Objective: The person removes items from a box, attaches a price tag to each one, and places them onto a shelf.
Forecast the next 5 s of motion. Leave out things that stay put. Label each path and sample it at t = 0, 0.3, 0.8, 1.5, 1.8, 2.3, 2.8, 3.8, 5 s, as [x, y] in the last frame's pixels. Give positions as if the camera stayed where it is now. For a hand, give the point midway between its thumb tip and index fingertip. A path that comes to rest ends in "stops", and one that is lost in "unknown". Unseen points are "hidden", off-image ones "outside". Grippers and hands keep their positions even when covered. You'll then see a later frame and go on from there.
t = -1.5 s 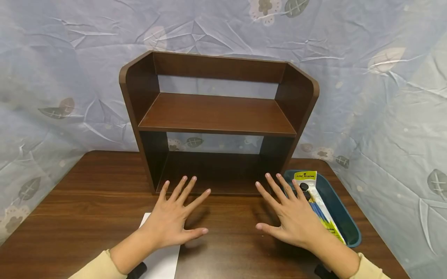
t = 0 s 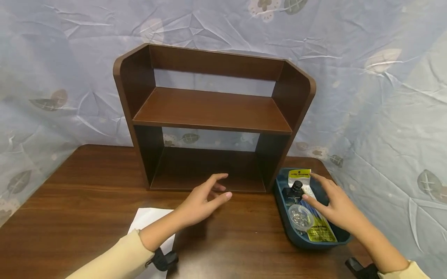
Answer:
yellow pack of artist brushes: [312, 208] [312, 208] [312, 208] [311, 205] [311, 206] [311, 206] [310, 206] [311, 206] [319, 196]
left hand: [228, 184] [242, 186] [270, 199] [285, 210] stops
right hand: [305, 184] [305, 188] [305, 190] [304, 200] [303, 206] [302, 203] [305, 199] [310, 202] [319, 191]

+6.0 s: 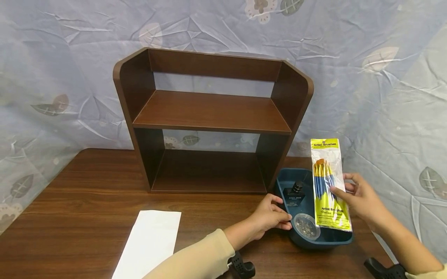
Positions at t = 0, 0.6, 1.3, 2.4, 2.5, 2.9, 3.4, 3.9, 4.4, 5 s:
yellow pack of artist brushes: [329, 185] [320, 193] [299, 206] [238, 230] [235, 230] [229, 230] [226, 230] [222, 232] [224, 232] [226, 234]
left hand: [286, 209] [286, 209] [261, 207] [185, 204] [180, 207] [167, 214] stops
right hand: [331, 184] [323, 190] [306, 206] [248, 232] [245, 233] [237, 231] stops

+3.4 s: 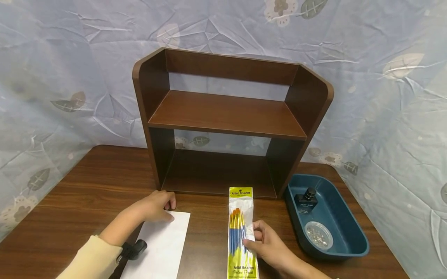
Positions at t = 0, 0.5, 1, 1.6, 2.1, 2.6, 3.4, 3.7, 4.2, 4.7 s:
white sheet of price labels: [158, 248] [158, 248] [158, 248] [158, 248] [162, 248] [180, 247] [206, 242] [218, 239] [226, 226] [237, 202]
small blue-bordered price sticker: hidden hidden hidden hidden hidden hidden hidden hidden [216, 261] [217, 226]
left hand: [173, 215] [173, 215] [174, 213] [174, 214] [175, 214] [190, 210] [216, 203] [218, 197] [216, 187] [219, 199]
right hand: [244, 235] [243, 236] [245, 235] [246, 234] [251, 231] [236, 229] [227, 232] [234, 225] [245, 212] [259, 197]

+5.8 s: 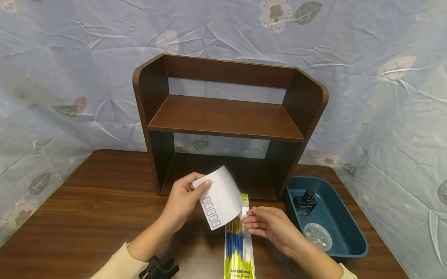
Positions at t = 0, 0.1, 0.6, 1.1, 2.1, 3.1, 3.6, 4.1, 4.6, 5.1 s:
white sheet of price labels: [221, 197] [217, 198] [221, 193] [223, 187] [224, 189] [220, 184] [217, 181] [213, 180] [214, 183] [220, 195]
small blue-bordered price sticker: [206, 200] [206, 199] [215, 195] [222, 193] [229, 193] [228, 192] [228, 192] [228, 193] [226, 194] [230, 191]
left hand: [210, 183] [210, 183] [217, 178] [224, 177] [225, 182] [224, 184] [224, 184] [223, 185] [221, 186] [217, 186]
right hand: [247, 210] [246, 210] [234, 197] [228, 194] [229, 191] [229, 192] [229, 192] [230, 192] [229, 194] [233, 192]

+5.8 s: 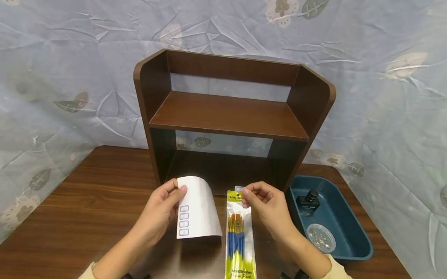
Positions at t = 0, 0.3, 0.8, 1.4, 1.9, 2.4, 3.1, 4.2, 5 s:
white sheet of price labels: [198, 208] [192, 218] [183, 230] [184, 235] stops
small blue-bordered price sticker: [240, 189] [242, 190] [245, 193] [246, 197] [246, 202] [242, 213] [239, 219] stops
left hand: [190, 188] [177, 197] [157, 214] [150, 226] [167, 214] [200, 209] [222, 210] [229, 221] [229, 221]
right hand: [243, 192] [245, 193] [247, 196] [250, 199] [249, 204] [245, 214] [241, 220] stops

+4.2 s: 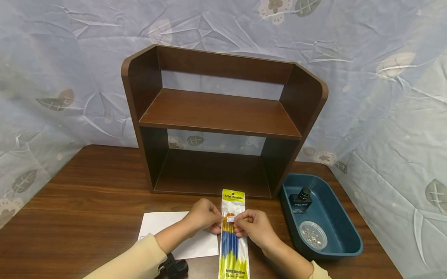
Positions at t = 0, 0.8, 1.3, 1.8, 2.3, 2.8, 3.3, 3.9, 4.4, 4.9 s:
yellow pack of artist brushes: [234, 236] [234, 236] [234, 236] [234, 236] [234, 236] [234, 236] [233, 234] [229, 226] [222, 212] [210, 195]
small blue-bordered price sticker: [230, 219] [232, 219] [232, 220] [232, 220] [232, 220] [232, 219] [232, 215] [228, 204] [222, 191] [210, 176]
left hand: [223, 220] [223, 220] [222, 221] [222, 222] [222, 222] [223, 220] [221, 215] [215, 205] [210, 198] [200, 183]
right hand: [234, 220] [235, 221] [233, 221] [234, 220] [236, 219] [238, 217] [241, 210] [233, 216] [228, 207] [216, 191]

